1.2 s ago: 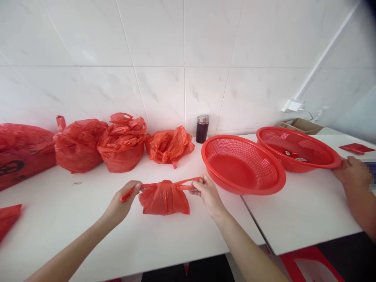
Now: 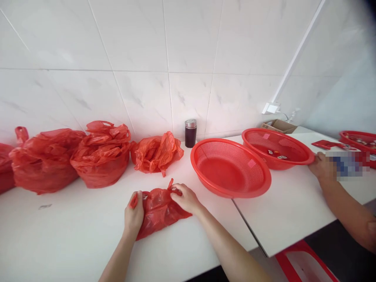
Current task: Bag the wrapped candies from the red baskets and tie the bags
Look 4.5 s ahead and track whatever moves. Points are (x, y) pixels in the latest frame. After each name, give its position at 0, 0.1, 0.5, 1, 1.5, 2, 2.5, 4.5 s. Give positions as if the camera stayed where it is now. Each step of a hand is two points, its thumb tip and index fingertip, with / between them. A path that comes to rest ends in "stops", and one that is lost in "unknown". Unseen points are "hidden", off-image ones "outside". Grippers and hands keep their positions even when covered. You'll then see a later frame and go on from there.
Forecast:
small red plastic bag: (160, 210) (161, 211) (155, 211) (157, 219) (159, 221) (157, 220) (156, 207) (148, 157)
left hand: (141, 191)/(147, 197) (139, 193)/(147, 201) (132, 211)/(141, 208) (148, 224)/(146, 206) (147, 221)/(153, 205) (127, 237)/(131, 222) (151, 196)/(153, 198) (102, 205)/(96, 183)
right hand: (172, 195)/(170, 191) (168, 197)/(172, 197) (180, 177)/(177, 183) (171, 215)/(168, 204) (176, 181)/(174, 191) (178, 170)/(180, 179) (177, 163)/(175, 171) (159, 171)/(160, 160)

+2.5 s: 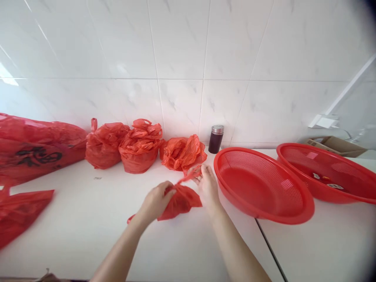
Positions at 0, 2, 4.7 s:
small red plastic bag: (178, 201) (177, 154) hidden
left hand: (175, 190)/(176, 192) (138, 186)/(135, 167) (189, 195)/(187, 189)
right hand: (203, 165)/(199, 171) (185, 169)/(186, 159) (320, 184)/(335, 183)

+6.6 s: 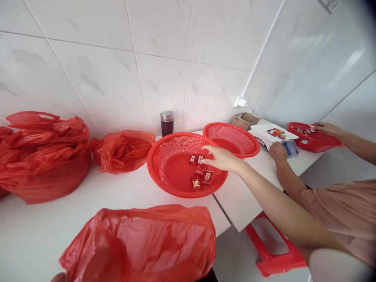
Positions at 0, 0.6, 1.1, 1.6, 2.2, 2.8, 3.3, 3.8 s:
small red plastic bag: hidden hidden hidden (154, 240) (135, 237) hidden hidden (143, 236)
red plastic basket: (187, 164) (192, 169) (193, 158) (194, 162) stops
handful of red wrapped candies: (199, 164) (198, 172) (198, 164) (196, 160) (165, 215) stops
red and gold wrapped candies: (196, 184) (196, 184) (196, 184) (196, 184) (196, 184) (190, 171) (188, 173) (182, 162)
right hand: (205, 156)/(207, 148) (192, 170)/(194, 161) (194, 174)/(195, 159) (191, 164)/(189, 158) (171, 224)/(158, 216) (189, 171)/(193, 160) (191, 180)/(186, 172) (179, 168)/(179, 167)

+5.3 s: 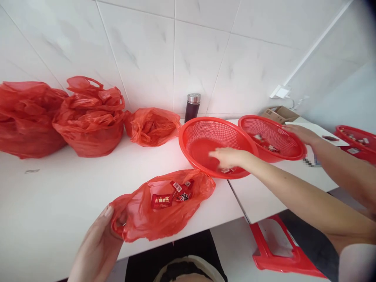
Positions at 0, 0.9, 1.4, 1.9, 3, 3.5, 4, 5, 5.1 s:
small red plastic bag: (162, 206) (132, 217) (142, 218) (174, 192) (131, 205) (151, 193) (153, 201) (156, 212) (158, 214)
handful of red wrapped candies: (181, 191) (173, 197) hidden hidden hidden hidden hidden hidden hidden
red and gold wrapped candies: (161, 201) (153, 211) hidden hidden hidden hidden hidden hidden hidden
right hand: (216, 168)/(210, 162) (194, 212)/(203, 199) (228, 153)/(223, 158) (223, 127)/(221, 126) (153, 189)/(149, 184) (152, 157)/(152, 166) (204, 152)/(216, 158) (171, 200)/(168, 202) (177, 193)/(176, 199)

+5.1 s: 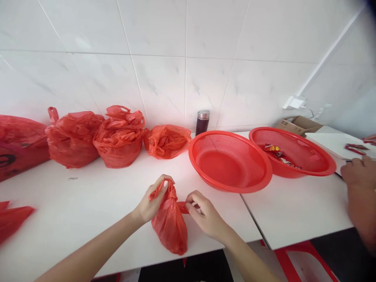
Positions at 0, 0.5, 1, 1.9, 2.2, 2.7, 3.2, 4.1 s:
small red plastic bag: (170, 222) (181, 218) (178, 218) (176, 212) (173, 211) (175, 211) (174, 208) (174, 201)
left hand: (167, 180)/(172, 186) (177, 181)/(176, 190) (163, 182)/(162, 192) (176, 198)/(175, 200) (172, 196)/(171, 196) (172, 197)/(167, 200) (173, 193)/(167, 196) (172, 186)/(171, 187)
right hand: (188, 203)/(186, 209) (209, 201)/(210, 218) (213, 198)/(214, 213) (191, 205)/(193, 196) (189, 193)/(188, 195) (196, 196)/(193, 197) (195, 197)/(193, 199) (190, 193)/(191, 191)

